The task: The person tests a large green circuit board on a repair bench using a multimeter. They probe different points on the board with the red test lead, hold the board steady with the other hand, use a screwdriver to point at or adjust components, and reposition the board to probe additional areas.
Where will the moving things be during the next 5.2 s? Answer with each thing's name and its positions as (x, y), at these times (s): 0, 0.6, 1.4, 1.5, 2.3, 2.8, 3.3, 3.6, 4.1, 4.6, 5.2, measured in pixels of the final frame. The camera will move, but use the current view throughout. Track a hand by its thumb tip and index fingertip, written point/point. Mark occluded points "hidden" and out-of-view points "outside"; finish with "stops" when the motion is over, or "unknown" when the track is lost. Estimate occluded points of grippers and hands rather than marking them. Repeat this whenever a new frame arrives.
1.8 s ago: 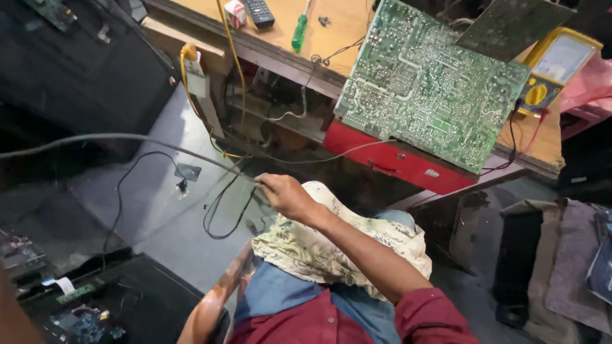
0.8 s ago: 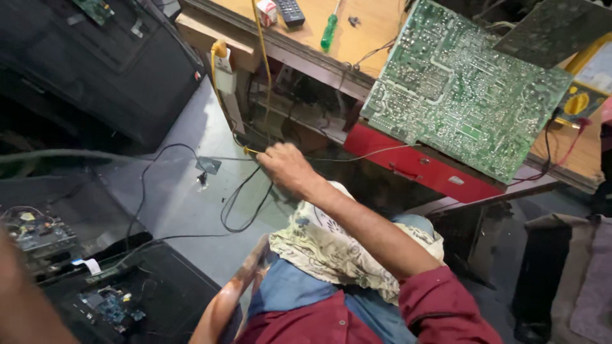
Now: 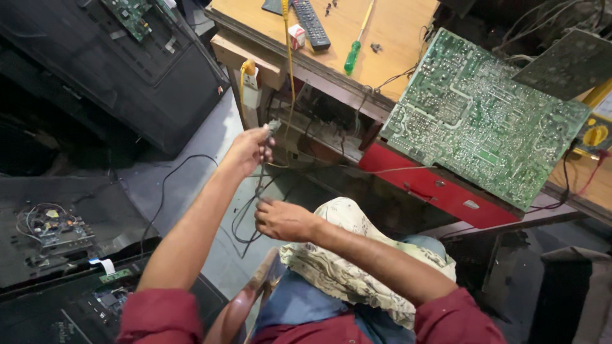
dark grey power cord with plug: (261, 177) (257, 169) (264, 161) (266, 159) (283, 158) stops
red and grey multimeter test probe: hidden hidden hidden hidden hidden hidden hidden (520, 259) (495, 236) (461, 267) (529, 296)
left hand: (269, 121)/(272, 133) (251, 82)/(242, 76) (256, 77)/(250, 74) (258, 74)/(249, 71) (270, 104)/(251, 82) (328, 258)/(325, 246) (332, 256)/(319, 254) (334, 252)/(322, 251) (358, 260)/(358, 251) (428, 267)/(424, 261) (501, 285)/(514, 278)
right hand: (267, 231)/(269, 225) (314, 239)/(311, 230) (313, 232)/(311, 225) (314, 230)/(312, 223) (324, 249)/(324, 239) (347, 258)/(352, 257) (406, 238)/(403, 240) (507, 241)/(513, 238) (485, 222)/(489, 210) (442, 264)/(446, 256) (527, 298)/(533, 295)

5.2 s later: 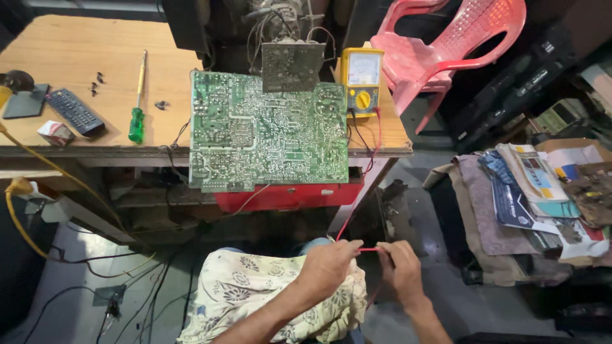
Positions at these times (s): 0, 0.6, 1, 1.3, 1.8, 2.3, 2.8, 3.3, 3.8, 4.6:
red and grey multimeter test probe: (378, 250) (426, 249) (401, 175) (362, 164) (311, 127) (321, 117) (313, 116) (318, 113) (314, 110) (311, 113)
left hand: (353, 256)/(359, 243) (295, 241)/(299, 228) (251, 221)/(238, 201) (256, 203)/(248, 188) (261, 182)/(256, 167) (237, 211)/(243, 192) (249, 114)/(237, 53) (264, 94)/(271, 35) stops
right hand: (380, 252)/(382, 246) (437, 234)/(431, 240) (426, 188)/(410, 181) (358, 159)/(364, 154) (306, 124)/(311, 117) (315, 108)/(319, 98) (304, 108)/(310, 99) (309, 105)/(315, 96) (305, 104)/(313, 92) (304, 110)/(310, 95)

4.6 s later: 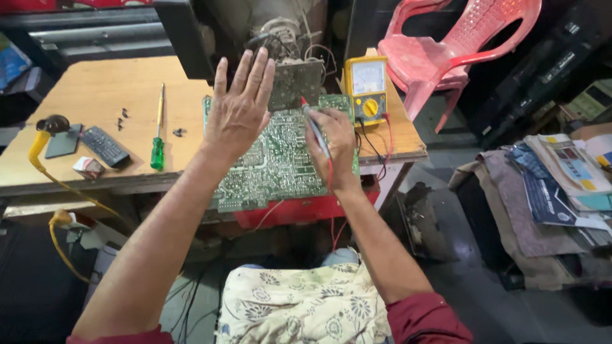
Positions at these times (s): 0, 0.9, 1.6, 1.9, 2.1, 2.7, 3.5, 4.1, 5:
red and grey multimeter test probe: (316, 129) (312, 132) (312, 132) (311, 132) (310, 131) (305, 135) stops
left hand: (268, 115)/(269, 61) (268, 116)/(265, 66) (264, 112)/(266, 63) (265, 115)/(267, 63) (265, 114)/(266, 62) (259, 107)/(264, 65) (262, 110)/(264, 62) (264, 112)/(266, 60) (254, 129)/(230, 65)
right hand: (308, 127)/(312, 112) (306, 132)/(309, 116) (306, 130)/(310, 116) (303, 131)/(307, 117) (302, 130)/(305, 117) (296, 131)/(300, 117) stops

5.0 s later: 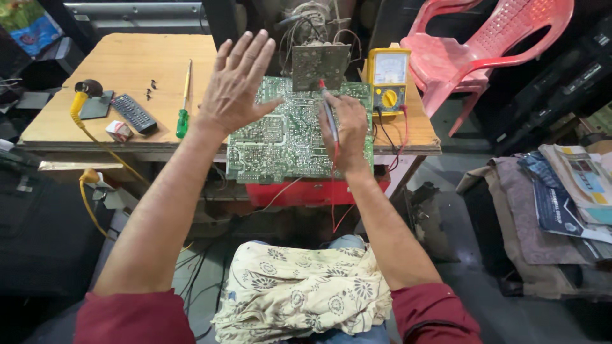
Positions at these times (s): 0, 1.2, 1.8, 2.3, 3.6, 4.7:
left hand: (281, 104)/(267, 40) (290, 98)/(295, 41) (292, 94)/(297, 41) (292, 95)/(297, 42) (288, 93)/(297, 43) (294, 94)/(300, 42)

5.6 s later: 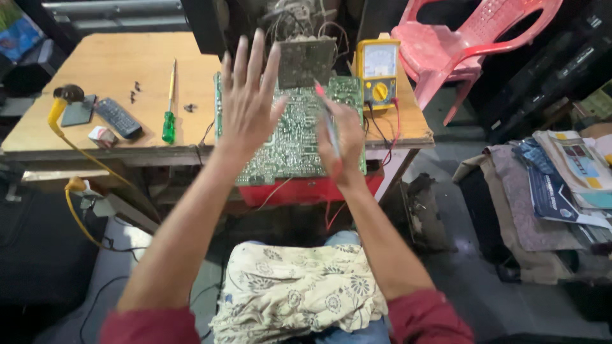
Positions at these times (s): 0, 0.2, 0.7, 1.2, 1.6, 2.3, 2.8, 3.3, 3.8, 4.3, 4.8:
red and grey multimeter test probe: (328, 119) (379, 156) (381, 180) (373, 179) (346, 207) (266, 206) (268, 202) (273, 196) (271, 196) (271, 195) (282, 204)
left hand: (284, 99)/(272, 46) (303, 181)/(287, 165) (294, 195)/(297, 190) (298, 181)/(301, 182) (263, 198)/(266, 191) (231, 185)/(237, 186) (230, 185)/(236, 185) (231, 184)/(237, 185) (232, 182)/(237, 185) (232, 181)/(237, 184) (183, 195)/(197, 202)
right hand: (322, 117)/(326, 101) (373, 149)/(379, 139) (375, 170)/(374, 162) (365, 172)/(368, 163) (343, 205)/(345, 184) (248, 199)/(248, 190) (250, 196)/(250, 187) (255, 191)/(253, 184) (253, 191)/(252, 185) (252, 190)/(251, 184) (263, 199)/(260, 192)

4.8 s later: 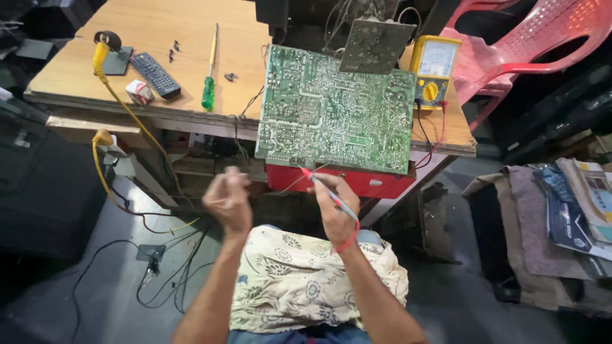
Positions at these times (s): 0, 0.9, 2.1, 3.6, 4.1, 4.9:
red and grey multimeter test probe: (330, 193) (319, 301) stops
green-handled screwdriver: (210, 70) (196, 65) (360, 146) (333, 134) (320, 131) (340, 131)
left hand: (232, 169)/(244, 178) (193, 72)/(182, 72) (233, 176)/(225, 157) (272, 166)/(274, 168) stops
right hand: (318, 186)/(315, 178) (344, 241)/(340, 228) (309, 187)/(311, 177) (288, 160)/(286, 153) (288, 158)/(289, 150) (294, 158)/(291, 151)

